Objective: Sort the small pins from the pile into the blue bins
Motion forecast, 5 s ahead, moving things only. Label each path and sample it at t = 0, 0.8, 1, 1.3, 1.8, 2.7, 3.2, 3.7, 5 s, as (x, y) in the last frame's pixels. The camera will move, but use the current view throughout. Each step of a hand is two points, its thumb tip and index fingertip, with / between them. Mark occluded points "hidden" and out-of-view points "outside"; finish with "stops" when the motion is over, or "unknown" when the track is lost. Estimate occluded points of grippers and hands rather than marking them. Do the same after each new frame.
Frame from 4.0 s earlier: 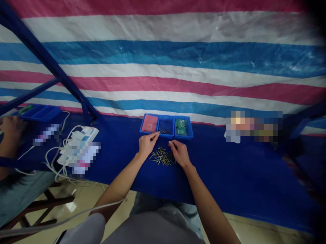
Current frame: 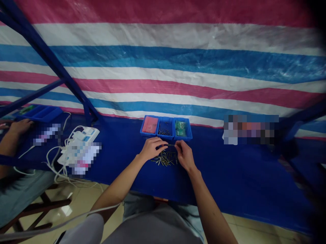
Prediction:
right hand: (177, 146)/(175, 147) (171, 148)/(170, 147) (169, 149)/(168, 145) stops

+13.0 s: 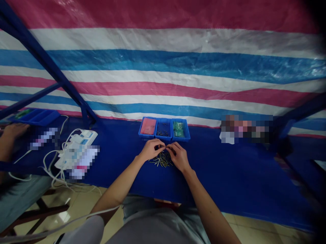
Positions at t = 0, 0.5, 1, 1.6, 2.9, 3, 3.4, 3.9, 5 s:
small metal pin: (166, 146) (166, 147) (166, 146) (166, 146) (165, 147) (166, 146) (166, 145) (158, 136) hidden
left hand: (165, 148)/(165, 147) (166, 147)/(165, 148) (165, 146)/(163, 150) (165, 146)/(166, 147) (164, 146)/(160, 152) (165, 146)/(159, 152) (165, 145)/(165, 146) (157, 137)/(157, 136) (162, 142)/(163, 141)

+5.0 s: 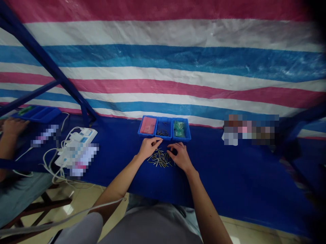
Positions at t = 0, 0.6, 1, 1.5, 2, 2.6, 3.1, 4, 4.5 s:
left hand: (161, 141)/(163, 140) (162, 141)/(163, 140) (162, 142)/(163, 141) (162, 142)/(163, 141) (167, 150)/(170, 147) (168, 152)/(168, 149) (167, 151)/(167, 151) (165, 147)/(166, 147) (165, 148)/(166, 148)
right hand: (169, 150)/(167, 148) (169, 150)/(167, 149) (169, 150)/(167, 149) (170, 149)/(168, 148) (174, 145)/(173, 144) (169, 147)/(169, 146) (167, 148)/(169, 146) (168, 148)/(167, 148) (168, 148)/(166, 149)

